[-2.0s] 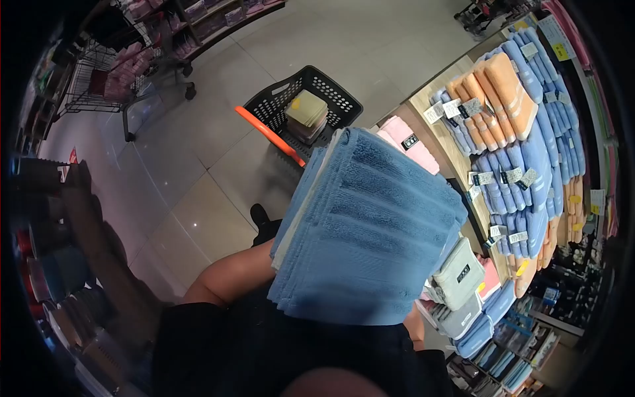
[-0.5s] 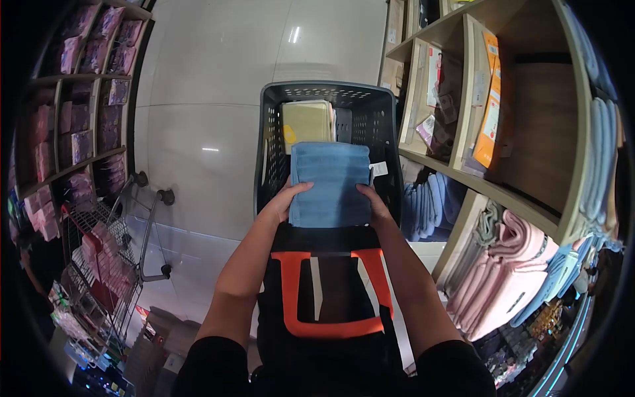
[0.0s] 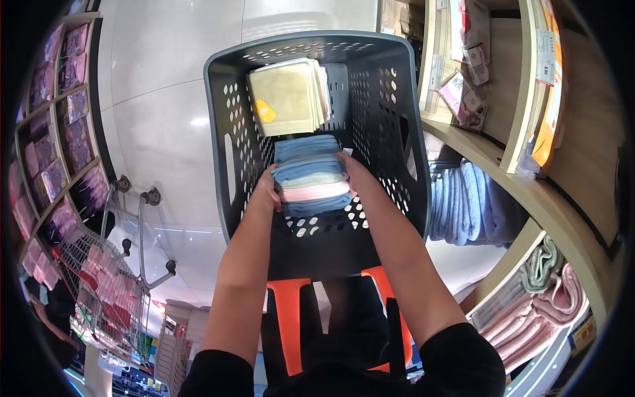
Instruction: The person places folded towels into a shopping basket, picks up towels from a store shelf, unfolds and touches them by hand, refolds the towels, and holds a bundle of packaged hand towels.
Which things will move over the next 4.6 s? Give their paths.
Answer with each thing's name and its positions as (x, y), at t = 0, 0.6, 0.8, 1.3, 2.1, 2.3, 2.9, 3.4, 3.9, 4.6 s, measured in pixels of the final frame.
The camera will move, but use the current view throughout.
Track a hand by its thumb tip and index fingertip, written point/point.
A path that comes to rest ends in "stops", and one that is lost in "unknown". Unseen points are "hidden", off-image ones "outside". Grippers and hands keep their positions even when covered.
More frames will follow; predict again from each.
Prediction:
stack of folded blue, green and pink towels: (312, 177) (302, 152) (310, 156) stops
left hand: (279, 161)/(290, 172) (280, 173)/(276, 177) (282, 211)/(275, 195) outside (507, 389)/(523, 385) (536, 359)/(550, 351) (536, 341)/(553, 337) (557, 333)/(571, 326) stops
right hand: (334, 149)/(326, 159) (314, 161)/(322, 158) (336, 199)/(344, 188) outside/(376, 394) (448, 369)/(460, 361) (456, 364)/(467, 355) (503, 362)/(514, 354) (563, 363)/(570, 360) unknown

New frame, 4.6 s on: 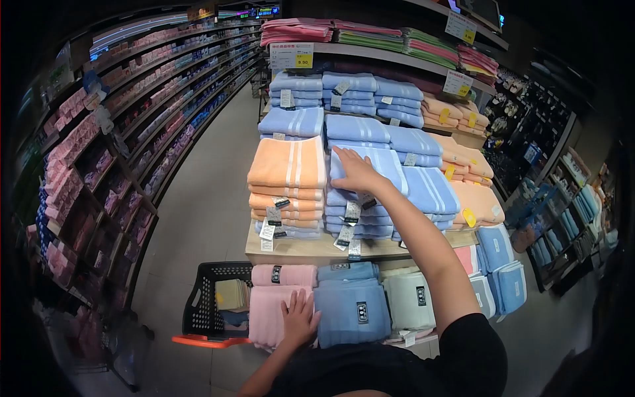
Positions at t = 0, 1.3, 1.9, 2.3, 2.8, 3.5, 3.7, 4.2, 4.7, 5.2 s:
light blue towel with white stripes: (370, 167) (353, 289) (346, 296) (361, 303) (369, 308) (364, 312) (365, 312) (366, 309) (368, 306) (366, 312)
left hand: (320, 314)/(312, 297) (357, 316)/(351, 277) (362, 322)/(355, 297) (308, 318)/(320, 285) (344, 306)/(338, 280) (331, 305)/(316, 283) (318, 296)/(314, 286) (335, 315)/(327, 302) (369, 306)/(364, 279) (383, 329)/(383, 307)
right hand: (334, 187)/(336, 149) (354, 314)/(369, 279) (358, 326)/(366, 296) (419, 302)/(417, 274) (381, 307)/(392, 282) (409, 301)/(418, 284) (400, 291)/(400, 273) (407, 300)/(408, 295) (357, 314)/(374, 283) (360, 318)/(358, 293)

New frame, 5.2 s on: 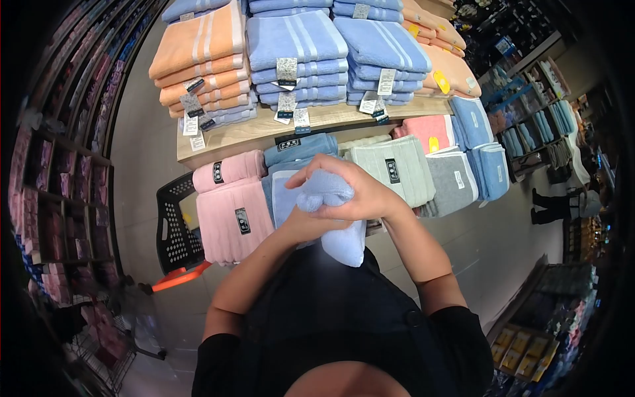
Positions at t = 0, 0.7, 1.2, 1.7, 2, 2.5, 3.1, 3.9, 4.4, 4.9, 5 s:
light blue towel with white stripes: (325, 200) (272, 159) (305, 158) (299, 180) (311, 168) (277, 181) (237, 152) (305, 173) (301, 162) (313, 76) (323, 148)
left hand: (350, 223)/(346, 192) (245, 130)/(272, 123) (345, 205)/(333, 174) (302, 182)/(324, 180) (348, 229)/(306, 166) (290, 177)/(254, 135) (100, 110)/(104, 94) (267, 153)/(272, 126) (218, 117)/(249, 133) (124, 171)/(86, 88) (191, 216)/(170, 194)
right hand: (314, 215)/(303, 179) (293, 215)/(317, 129) (326, 154)/(324, 149) (300, 245)/(288, 179) (330, 170)/(318, 163) (300, 238)/(288, 169) (365, 154)/(370, 143) (281, 164)/(291, 127) (320, 132)/(323, 94) (507, 64)/(518, 47) (480, 123)/(485, 111)

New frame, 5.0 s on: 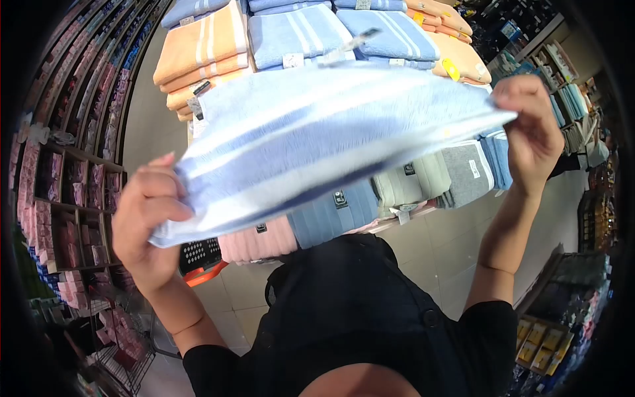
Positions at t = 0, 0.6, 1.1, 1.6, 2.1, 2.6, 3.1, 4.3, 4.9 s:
light blue towel with white stripes: (332, 144) (321, 189) (310, 155) (323, 100) (314, 86) (301, 111) (259, 122) (318, 156) (330, 182)
left hand: (203, 220)/(180, 199) (273, 270)/(276, 263) (177, 213)/(168, 206) (115, 97)/(105, 82) (109, 129)/(111, 101) (87, 103)/(95, 104) (84, 81)/(92, 83) (167, 79)/(166, 72) (254, 225)/(255, 220)
right hand: (494, 111)/(498, 98) (410, 233)/(410, 223) (463, 125)/(463, 120) (484, 27)/outside (493, 34)/(487, 23) (491, 59)/(491, 64) (431, 125)/(435, 118) (437, 26)/(436, 19) (418, 173)/(412, 170)

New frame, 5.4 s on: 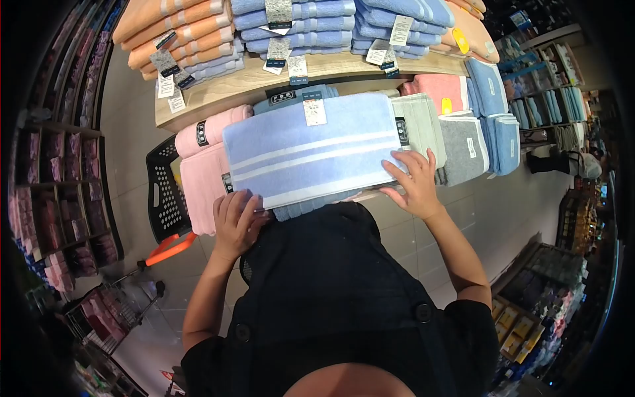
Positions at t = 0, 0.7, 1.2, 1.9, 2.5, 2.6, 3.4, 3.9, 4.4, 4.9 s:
light blue towel with white stripes: (313, 151) (308, 129) (314, 159) (314, 157) (317, 136) (307, 123) (331, 191) (286, 120) (317, 123) (312, 157)
left hand: (260, 215)/(256, 196) (176, 112)/(184, 98) (280, 150)/(273, 116) (286, 212)/(274, 169) (213, 185)/(216, 163) (170, 164)/(155, 139) outside (240, 66)/(285, 55) (260, 149)/(279, 117) (277, 176)/(250, 149)
right hand: (394, 184)/(388, 165) (436, 65)/(441, 53) (316, 140)/(322, 107) (367, 186)/(372, 143) (422, 105)/(420, 97) (448, 87)/(446, 74) unknown

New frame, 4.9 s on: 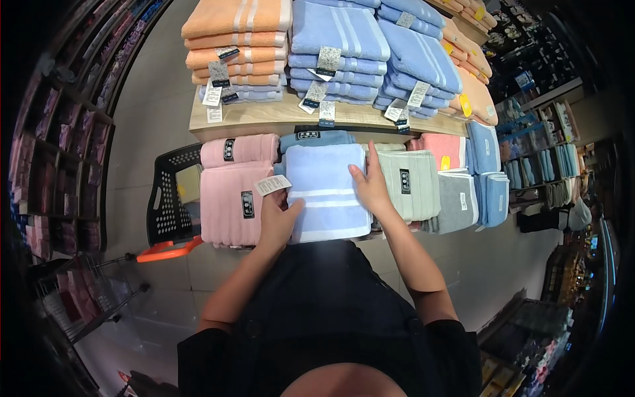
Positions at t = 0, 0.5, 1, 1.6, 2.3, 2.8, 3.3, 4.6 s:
light blue towel with white stripes: (327, 192) (322, 190) (322, 190) (323, 189) (323, 189) (323, 189) (317, 192) (242, 205)
orange towel with white stripes: (238, 15) (238, 15) (238, 15) (238, 15) (238, 8) (292, 1) (400, 177) (391, 176)
left hand: (298, 201)/(277, 173) (320, 193)/(310, 162) (322, 191)/(300, 158) (323, 190)/(299, 159) (247, 30)/(259, 3) outside (305, 184)/(281, 173) (298, 191)/(277, 160)
right hand: (351, 167)/(370, 144) (323, 190)/(334, 159) (326, 191)/(347, 160) (325, 191)/(347, 160) (335, 202)/(353, 166) (422, 178)/(406, 117) (431, 186)/(410, 162) (424, 194)/(407, 162)

